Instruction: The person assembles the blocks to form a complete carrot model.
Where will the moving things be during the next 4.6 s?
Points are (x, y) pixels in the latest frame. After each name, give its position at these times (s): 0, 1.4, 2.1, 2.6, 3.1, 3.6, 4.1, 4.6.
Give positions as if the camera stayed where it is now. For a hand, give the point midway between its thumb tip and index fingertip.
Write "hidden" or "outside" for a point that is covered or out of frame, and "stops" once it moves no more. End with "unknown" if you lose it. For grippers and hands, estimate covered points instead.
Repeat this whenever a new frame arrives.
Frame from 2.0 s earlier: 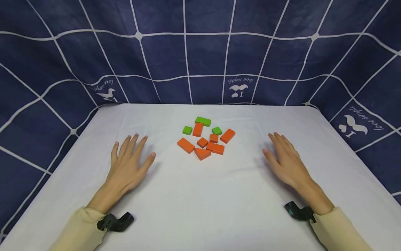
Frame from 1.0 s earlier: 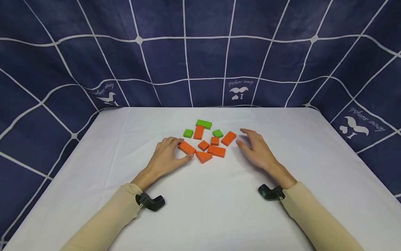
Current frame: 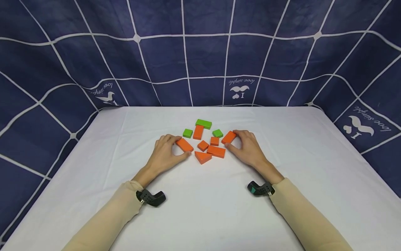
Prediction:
orange rectangular block: (185, 145) (208, 165) (211, 172) (203, 168) (199, 164) stops
orange rectangular block: (229, 138) (228, 143) (222, 159) (213, 168) (208, 164) stops
orange triangular block: (202, 158) (200, 158) (201, 151) (198, 146) (196, 143) stops
left hand: (182, 147) (206, 167) (210, 175) (202, 170) (197, 165) stops
right hand: (229, 139) (227, 144) (220, 160) (212, 169) (206, 166) (206, 164) (206, 164) (208, 159)

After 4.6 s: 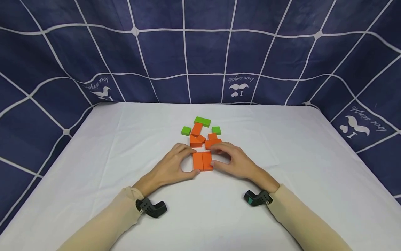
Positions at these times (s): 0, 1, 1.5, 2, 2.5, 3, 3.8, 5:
orange rectangular block: (197, 129) (196, 129) (197, 129) (197, 129) (196, 129) (197, 128) (206, 128) (218, 152)
right hand: (208, 157) (199, 127) (195, 127) (194, 128) (193, 128) (194, 128) (204, 127) (215, 152)

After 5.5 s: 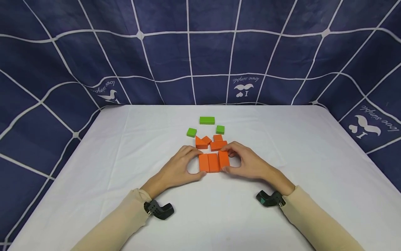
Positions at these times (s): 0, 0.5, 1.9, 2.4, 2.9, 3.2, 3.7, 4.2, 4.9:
right hand: (221, 161) (221, 164) (220, 162) (219, 145) (204, 140) (202, 141) (202, 140) (203, 138) (205, 140)

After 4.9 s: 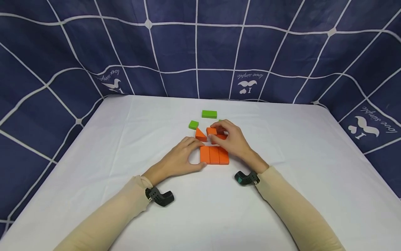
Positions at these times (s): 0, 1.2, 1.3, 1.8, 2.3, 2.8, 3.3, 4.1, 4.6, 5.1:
small orange square block: (212, 132) (216, 141) (216, 142) (215, 153) (216, 157) (215, 162) (214, 168) stops
right hand: (209, 133) (213, 144) (213, 146) (211, 156) (211, 159) (209, 165) (207, 172) (206, 172) (206, 169) (211, 157)

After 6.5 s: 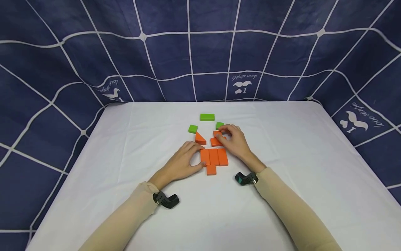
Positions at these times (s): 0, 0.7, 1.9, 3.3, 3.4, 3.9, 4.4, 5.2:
small orange square block: (217, 133) (217, 133) (217, 132) (219, 152) (219, 153) (221, 163) (220, 169) (220, 171)
right hand: (215, 133) (215, 132) (217, 132) (218, 154) (219, 155) (219, 166) (218, 172) (218, 172)

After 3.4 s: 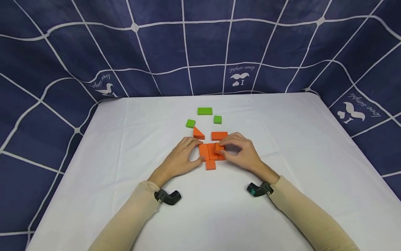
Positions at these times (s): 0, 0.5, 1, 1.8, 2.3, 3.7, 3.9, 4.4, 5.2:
small orange square block: (219, 149) (221, 158) (220, 164) stops
right hand: (218, 150) (219, 162) (219, 168) (218, 168) (217, 167) (228, 138) stops

